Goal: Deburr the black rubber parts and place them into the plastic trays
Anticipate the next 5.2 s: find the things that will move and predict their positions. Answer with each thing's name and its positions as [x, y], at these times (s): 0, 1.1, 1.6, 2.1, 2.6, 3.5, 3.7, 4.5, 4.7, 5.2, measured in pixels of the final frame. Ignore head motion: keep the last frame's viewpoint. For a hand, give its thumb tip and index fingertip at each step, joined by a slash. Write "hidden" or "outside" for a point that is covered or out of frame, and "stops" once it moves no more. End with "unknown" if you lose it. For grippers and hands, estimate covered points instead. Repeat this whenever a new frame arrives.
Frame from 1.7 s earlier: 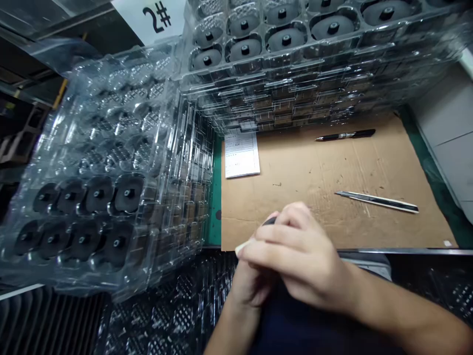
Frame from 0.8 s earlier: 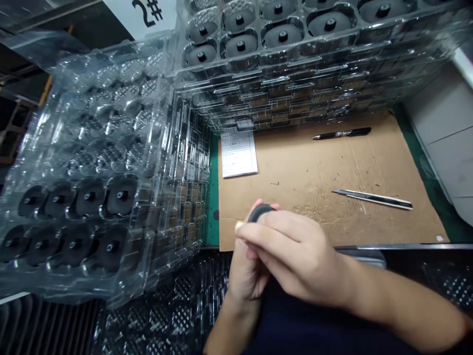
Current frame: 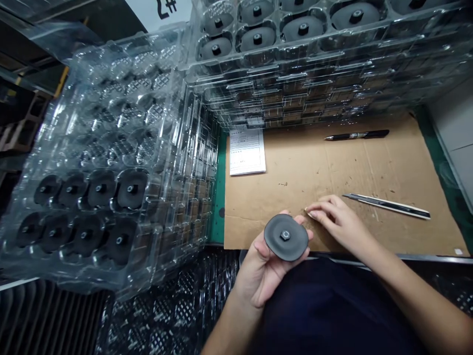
black rubber oval part: [285, 237] [263, 224] [274, 232] [276, 218] [274, 226] [295, 222] [291, 219] [277, 220] [277, 221] [282, 221]
cream wedge-shaped sponge: [310, 213] [254, 211] [288, 244] [261, 232] [288, 198] [296, 199] stops
silver utility knife: [388, 205] [388, 205] [388, 205] [388, 205] [388, 205] [393, 210] [374, 211] [334, 236] [333, 237] [381, 200]
left hand: [265, 241]/[285, 216] [267, 228]/[262, 207] [265, 244]/[268, 206] [277, 231]/[276, 214] [249, 219]/[282, 208] [310, 239]/[265, 191] [307, 233]/[260, 190] [296, 224]/[254, 206] [295, 224]/[256, 208] [307, 233]/[272, 207]
right hand: [313, 213]/[307, 207] [277, 232]/[260, 221] [295, 249]/[276, 240] [280, 234]/[260, 232] [293, 200]/[287, 193] [374, 207]/[373, 205] [359, 212]/[355, 200] [332, 239]/[316, 217] [334, 240]/[316, 219] [366, 199]/[360, 185]

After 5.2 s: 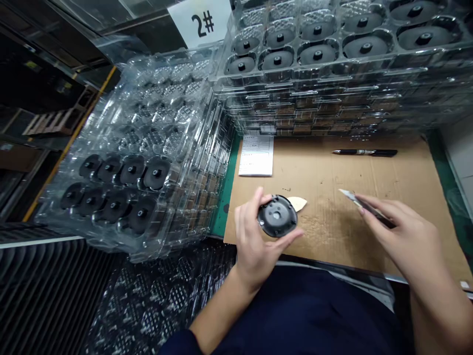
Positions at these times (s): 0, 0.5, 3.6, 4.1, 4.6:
black rubber oval part: [277, 216] [252, 231] [167, 142] stops
black rubber oval part: hidden hidden hidden outside [364, 233]
silver utility knife: [373, 211] hidden [406, 205] stops
left hand: [300, 233]/[270, 202] [256, 237]/[234, 239] outside [287, 273]/[303, 264] [310, 275]/[297, 209]

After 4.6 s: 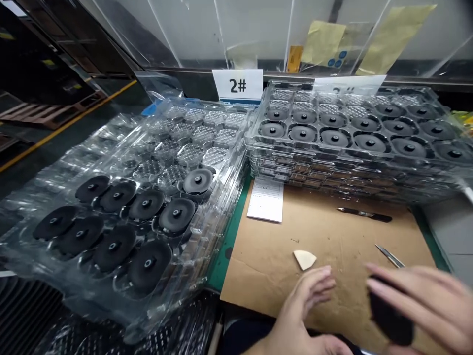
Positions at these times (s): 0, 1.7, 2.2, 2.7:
black rubber oval part: [390, 311] [295, 251] [307, 283] [306, 273]
cream wedge-shaped sponge: [305, 259] [286, 247] [310, 239] [300, 238]
left hand: outside/[326, 275] [303, 262]/[297, 238] [314, 273]/[312, 253] [309, 269]/[307, 245]
right hand: [373, 336]/[356, 293] [309, 268]/[295, 252] [320, 254]/[302, 244] [321, 245]/[307, 234]

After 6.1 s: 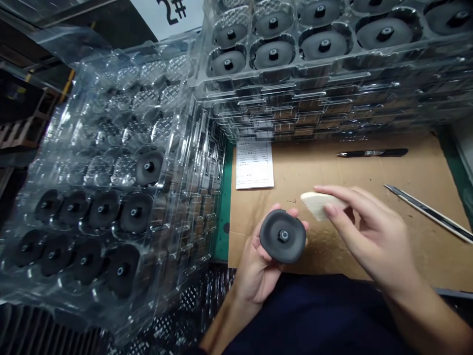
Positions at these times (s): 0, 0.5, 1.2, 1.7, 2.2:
black rubber oval part: [283, 236] [290, 246] [289, 272] [310, 278] [307, 279]
cream wedge-shaped sponge: [319, 205] [277, 256] [301, 227] [307, 225] [307, 225]
left hand: [272, 247]/[279, 210] [286, 260]/[280, 210] [268, 269]/[291, 232] [283, 272]/[273, 213] [312, 274]/[252, 225]
right hand: [320, 216]/[310, 197] [307, 270]/[282, 251] [311, 228]/[297, 220] unknown

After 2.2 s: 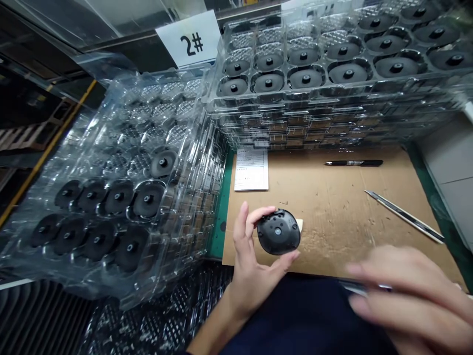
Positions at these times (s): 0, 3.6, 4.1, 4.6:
black rubber oval part: [279, 232] [336, 32] stops
black rubber oval part: hidden hidden [295, 273] [277, 261]
left hand: [293, 252]/[244, 204] outside [271, 242]/[296, 237] [259, 241]/[277, 226]

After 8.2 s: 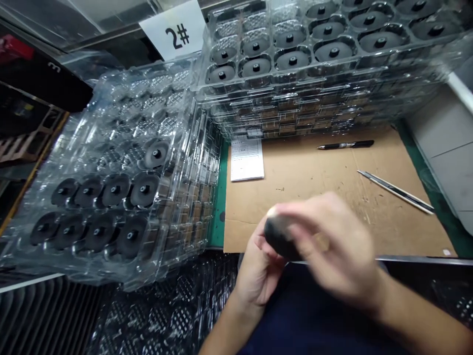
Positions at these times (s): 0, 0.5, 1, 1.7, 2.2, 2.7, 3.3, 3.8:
black rubber oval part: [282, 236] [276, 236] [276, 243] [284, 238] [280, 236] [276, 234] [277, 231] [274, 235]
cream wedge-shaped sponge: [273, 211] [291, 249] [273, 235] [309, 224] [297, 217] [279, 206] [308, 206] [261, 248]
left hand: [270, 237]/[276, 208] [271, 257]/[270, 213] [269, 243]/[283, 223] [262, 243]/[283, 215] unknown
right hand: [300, 229]/[285, 213] [302, 259]/[283, 251] [290, 246]/[270, 245] [309, 225]/[299, 223] [293, 230]/[272, 227] [296, 212]/[279, 207] [312, 217]/[298, 199] [289, 264]/[263, 249]

